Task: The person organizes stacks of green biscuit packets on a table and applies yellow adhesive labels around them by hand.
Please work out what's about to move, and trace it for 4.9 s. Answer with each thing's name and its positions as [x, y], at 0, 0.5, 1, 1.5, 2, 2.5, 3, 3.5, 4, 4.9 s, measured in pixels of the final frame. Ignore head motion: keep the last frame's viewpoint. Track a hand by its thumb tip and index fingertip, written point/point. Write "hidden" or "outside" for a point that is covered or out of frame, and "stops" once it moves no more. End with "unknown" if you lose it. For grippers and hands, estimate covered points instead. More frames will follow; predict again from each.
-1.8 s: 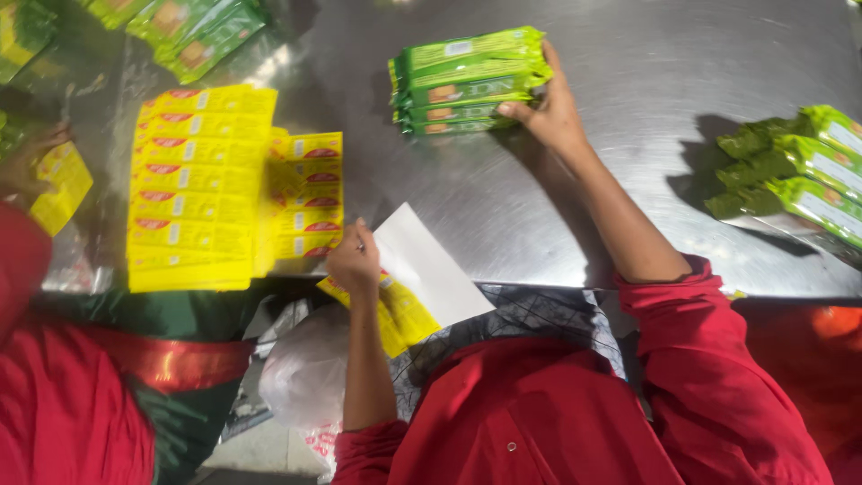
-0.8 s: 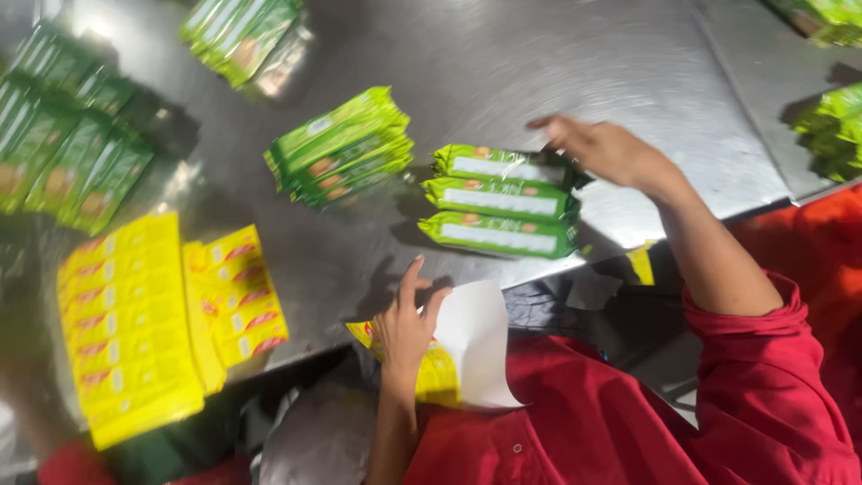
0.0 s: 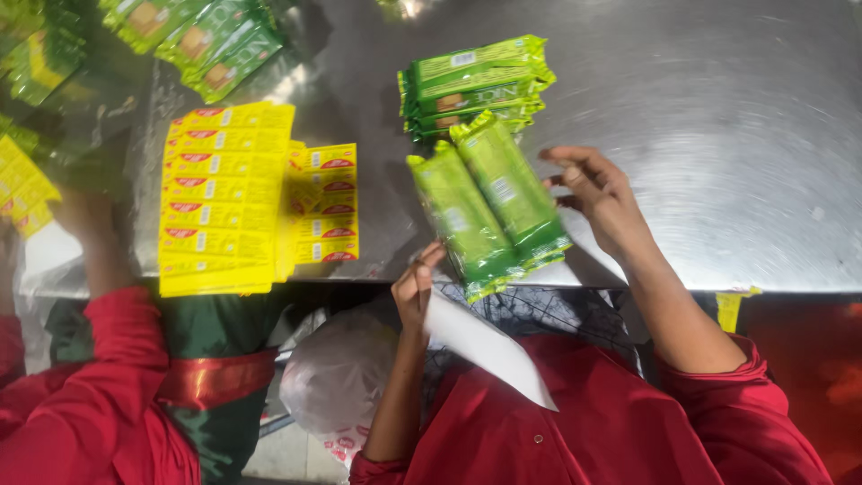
bundle of green biscuit packets: [512, 193] [508, 211] [483, 155] stops
bundle of green biscuit packets: [461, 222] [456, 195] [494, 100] stops
white backing sheet with yellow labels: [485, 346] [438, 327] [442, 270] [488, 269] [546, 256] [548, 264] [536, 276] [500, 259] [409, 382] [471, 377]
yellow label strip: hidden hidden [430, 291] [473, 297] [499, 287] [496, 296] [496, 288] [517, 276] [566, 231] [493, 206]
left hand: [425, 265]/[438, 251] [426, 224]/[432, 233] [397, 190]/[406, 196] [472, 227]/[466, 226] [487, 244]/[489, 240] [473, 235]/[486, 253] [476, 237]/[481, 249] [429, 237]/[434, 236] [425, 261]/[437, 259] [496, 274]/[510, 279]
right hand: [569, 169]/[553, 157] [539, 238]/[527, 238] [453, 203]/[440, 206] [535, 223]/[536, 206] [498, 254]/[502, 235] [498, 276]/[497, 270] [511, 268]/[509, 268] [563, 271]/[569, 266] [574, 211]/[572, 205] [499, 118]/[511, 83]

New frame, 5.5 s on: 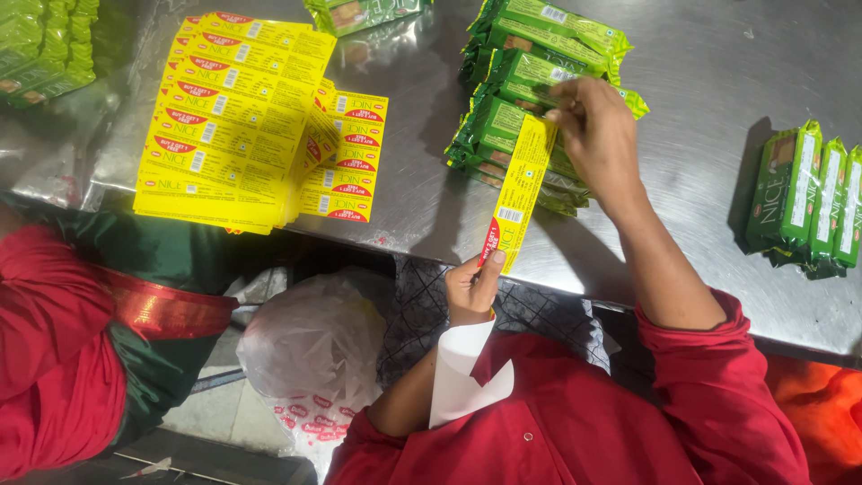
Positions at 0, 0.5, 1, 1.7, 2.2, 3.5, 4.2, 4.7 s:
bundle of green biscuit packets: [519, 148] [523, 159] [525, 191] [456, 184] [397, 68] stops
white backing sheet with yellow labels: [465, 377] [456, 373] [468, 354] [455, 356] [446, 339] [509, 289] [550, 221] [526, 229]
yellow label strip: [519, 193] [507, 199] [527, 197] [455, 176] [402, 49] stops
yellow label strip: hidden hidden hidden hidden hidden [457, 279] [500, 269] [503, 268]
yellow label strip: hidden hidden hidden hidden hidden [432, 285] [482, 296] [514, 304]
left hand: [499, 254]/[509, 267] [474, 250]/[484, 271] [488, 234]/[492, 235] [433, 234]/[434, 218] [411, 211]/[411, 203] [476, 221]/[464, 218] [483, 227]/[488, 235] [455, 211]/[455, 214]
right hand: [550, 111]/[558, 89] [535, 196]/[548, 124] [565, 220]/[581, 153] [509, 179]/[493, 172] [507, 226]/[456, 216] [549, 244]/[564, 240] [496, 244]/[506, 234] [521, 288]/[522, 284]

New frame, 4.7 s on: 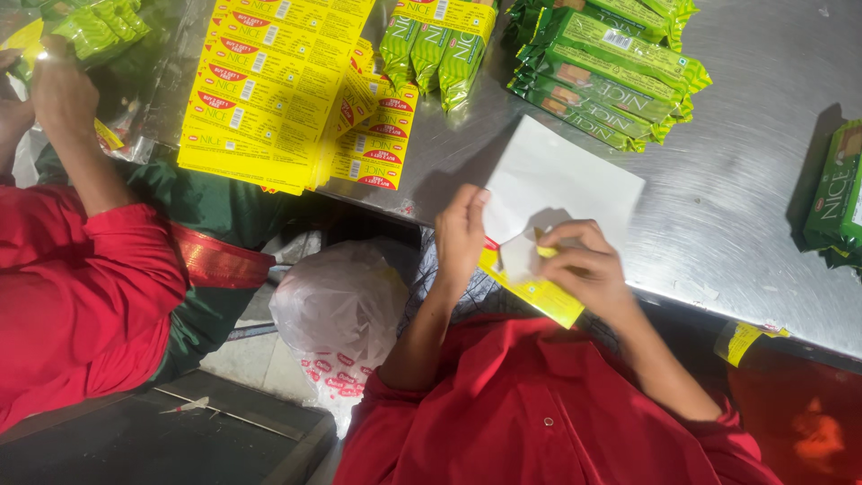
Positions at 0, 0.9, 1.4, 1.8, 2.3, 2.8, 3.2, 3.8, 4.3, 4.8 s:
bundle of green biscuit packets: [603, 11] [603, 11] [603, 11] [603, 11] [603, 11] [603, 11] [603, 11] [565, 15] [564, 144] [557, 178]
bundle of green biscuit packets: [606, 78] [606, 78] [606, 78] [606, 78] [599, 109] [600, 123] [550, 154] outside stops
white backing sheet with yellow labels: [555, 216] [547, 292] [588, 265] [588, 258] [588, 270] [583, 279] [548, 293] [557, 254] [569, 282] [593, 303]
yellow label strip: [528, 253] [576, 192] [575, 121] [569, 117] [576, 135] [600, 128] [549, 148] outside stops
yellow label strip: [536, 291] [487, 318] [545, 307] [544, 303] [539, 309] [529, 303] [501, 308] [496, 299] [523, 289] [543, 301]
left hand: [483, 191]/[482, 195] [521, 214]/[504, 228] [543, 192]/[552, 190] [536, 192]/[549, 191] [526, 193]/[541, 204] [527, 193]/[534, 206] [507, 196]/[512, 178] [499, 210]/[487, 170] [549, 221]/[535, 157] [546, 254]/[549, 217]
right hand: [544, 276]/[546, 271] [612, 179]/[622, 145] [621, 28]/outside [609, 34]/[628, 1] [611, 152]/[654, 76] [645, 161]/[670, 89] [619, 142]/[593, 117] outside [542, 234]/[536, 190] [563, 230]/[562, 214]

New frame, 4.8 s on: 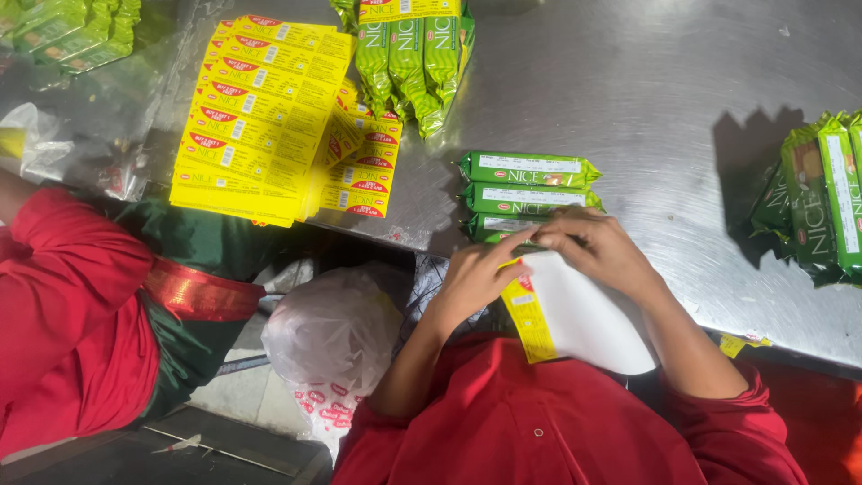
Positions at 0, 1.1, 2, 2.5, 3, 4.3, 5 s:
bundle of green biscuit packets: [528, 195] [535, 137] [548, 138] [548, 138] [548, 138] [548, 138] [536, 180]
white backing sheet with yellow labels: [576, 313] [571, 269] [584, 235] [532, 243] [449, 348] [497, 344] [492, 327]
yellow label strip: [528, 313] [514, 285] [518, 277] [561, 276] [570, 278] [532, 182] [538, 185]
left hand: [528, 267]/[529, 231] [506, 243]/[497, 242] [488, 227]/[510, 228] [455, 240]/[459, 240] [501, 269]/[515, 247] [518, 231]/[507, 278] [510, 225]/[528, 241]
right hand: [543, 243]/[542, 228] [560, 164]/[561, 128] [516, 246]/[519, 240] [607, 299]/[618, 295] [564, 258]/[551, 250] [565, 117]/[572, 82] [580, 207]/[600, 143]

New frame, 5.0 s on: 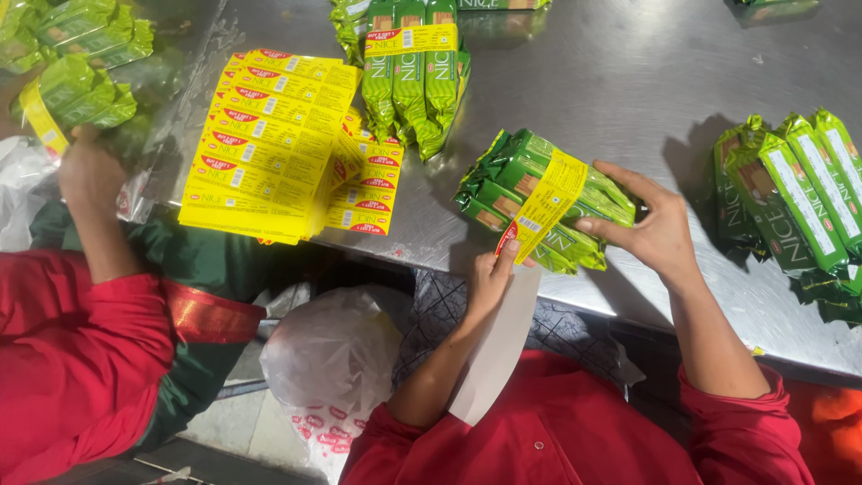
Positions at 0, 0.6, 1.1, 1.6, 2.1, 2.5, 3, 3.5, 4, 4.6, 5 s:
bundle of green biscuit packets: [545, 199] [526, 190] outside stops
white backing sheet with yellow labels: [496, 344] [478, 341] [455, 331] [445, 321] [475, 321] [384, 355] hidden hidden hidden hidden hidden
yellow label strip: [543, 205] [531, 191] outside stops
full sheet of yellow labels: [267, 143] [267, 143] [267, 143] [267, 143] [267, 143] [267, 143] [267, 143] [267, 143] [230, 149] [309, 104] [458, 188]
left hand: [514, 243]/[530, 260] [504, 249]/[501, 220] [448, 233]/[460, 224] [482, 249]/[514, 251] [484, 332]/[463, 282] [364, 354]/[366, 342] [357, 330]/[336, 309] [343, 316]/[331, 307] [289, 153]/[269, 136] [253, 168]/[243, 161] [464, 252]/[465, 245]
right hand: [582, 226]/[600, 167] [592, 187]/[578, 171] [460, 174]/[448, 160] [469, 346]/[464, 332] [478, 315]/[463, 302] [505, 258]/[490, 248] [530, 228]/[521, 227] [518, 248]/[506, 243] [512, 255]/[500, 250] [531, 262]/[517, 256] [706, 211]/[706, 186]

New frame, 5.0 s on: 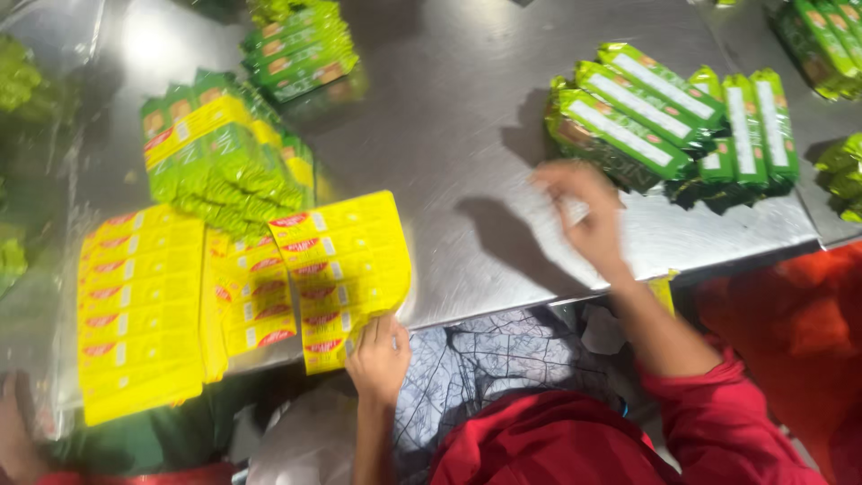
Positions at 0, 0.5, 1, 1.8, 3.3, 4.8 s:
full sheet of yellow labels: [343, 273] [349, 284] [348, 315] [300, 258] [380, 269] [480, 210]
stack of green biscuit packets: [630, 119] [616, 137] [454, 228] [456, 236] [409, 136] [421, 112]
stack of green biscuit packets: [738, 137] [738, 137] [738, 137] [738, 137] [738, 137] [608, 174]
left hand: [390, 319]/[388, 312] [420, 310]/[430, 288] [436, 298]/[430, 289] [360, 299]/[368, 283] [444, 236]/[434, 209] [566, 254]/[566, 256]
right hand: [560, 198]/[544, 181] [635, 121]/[651, 69] [458, 218]/[485, 162] [496, 190]/[486, 199] [472, 168]/[454, 141] [625, 162]/[603, 153]

